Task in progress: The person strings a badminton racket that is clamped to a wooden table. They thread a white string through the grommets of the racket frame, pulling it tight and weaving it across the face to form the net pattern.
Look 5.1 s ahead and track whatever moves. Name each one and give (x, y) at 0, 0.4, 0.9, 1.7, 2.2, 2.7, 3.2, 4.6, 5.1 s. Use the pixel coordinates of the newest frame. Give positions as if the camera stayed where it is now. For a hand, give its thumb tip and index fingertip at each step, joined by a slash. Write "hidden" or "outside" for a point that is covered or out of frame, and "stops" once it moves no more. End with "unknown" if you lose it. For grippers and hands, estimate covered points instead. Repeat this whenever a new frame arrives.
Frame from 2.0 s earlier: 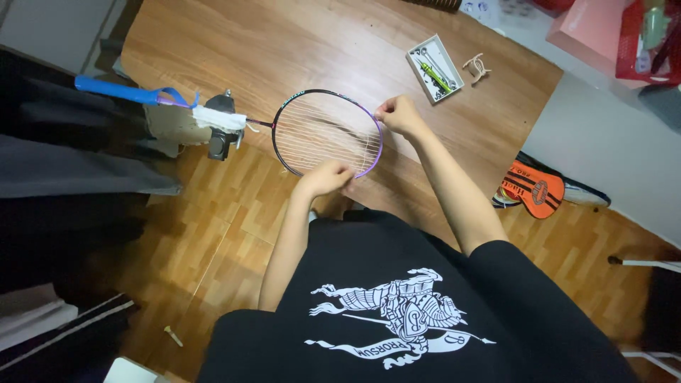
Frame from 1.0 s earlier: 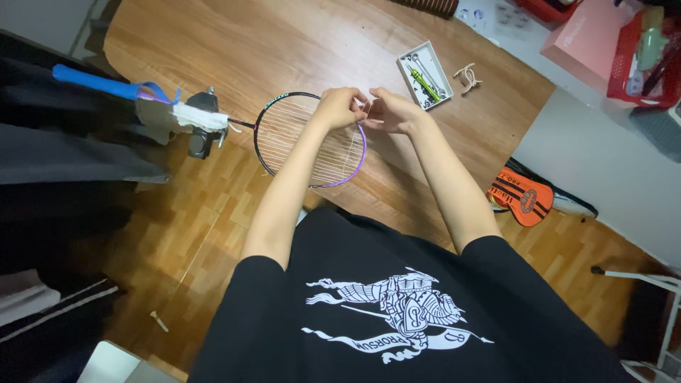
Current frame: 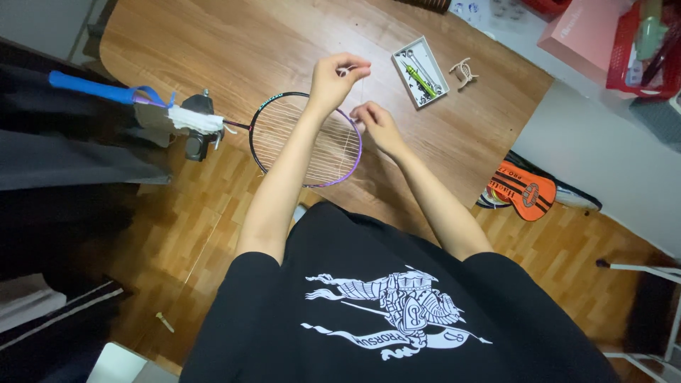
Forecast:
thin white racket string: (353, 90) (388, 76) (378, 89) (372, 101) (351, 74) (423, 59) (363, 92) (401, 64) (370, 106)
left hand: (366, 73)/(366, 66) (365, 110)/(363, 108) (375, 84)/(371, 57) (361, 98)/(358, 101) (350, 53)/(347, 57) (373, 80)/(380, 87) (360, 78)/(365, 63) (396, 75)/(399, 57) (356, 130)/(359, 101)
right hand: (359, 107)/(355, 109) (434, 31)/(423, 38) (382, 85)/(382, 92) (394, 91)/(390, 88) (354, 101)/(351, 110) (485, 12)/(470, 7) (377, 82)/(369, 99) (406, 56)/(393, 61) (408, 68)/(411, 74)

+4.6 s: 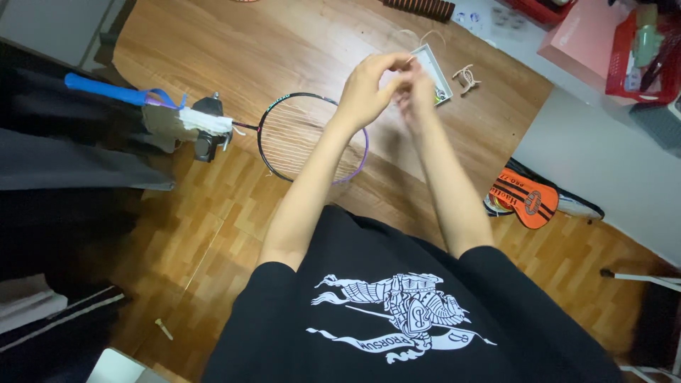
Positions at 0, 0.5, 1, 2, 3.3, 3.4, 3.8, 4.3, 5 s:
thin white racket string: (410, 66) (377, 109) (455, 64) (438, 74) (360, 114) (356, 115) (354, 118) (379, 105) (373, 105)
left hand: (405, 75)/(409, 58) (364, 131)/(368, 102) (370, 104)/(371, 105) (381, 85)/(392, 84) (349, 114)/(355, 113) (342, 115)/(350, 109) (334, 112)/(339, 107) (334, 117)/(343, 115) (374, 84)/(376, 83)
right hand: (414, 59)/(401, 64) (414, 72)/(418, 78) unknown

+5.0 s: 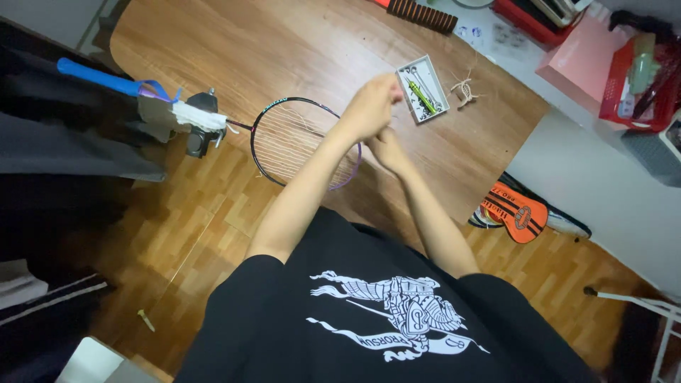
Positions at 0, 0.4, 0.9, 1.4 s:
thin white racket string: (385, 115) (360, 123) (459, 90) (411, 114)
left hand: (389, 94)/(391, 94) (345, 110)/(345, 107) (365, 131)/(362, 125) (442, 98)/(443, 100)
right hand: (369, 133)/(368, 122) (374, 116)/(376, 121) (601, 47)/(612, 50) (378, 124)/(378, 116)

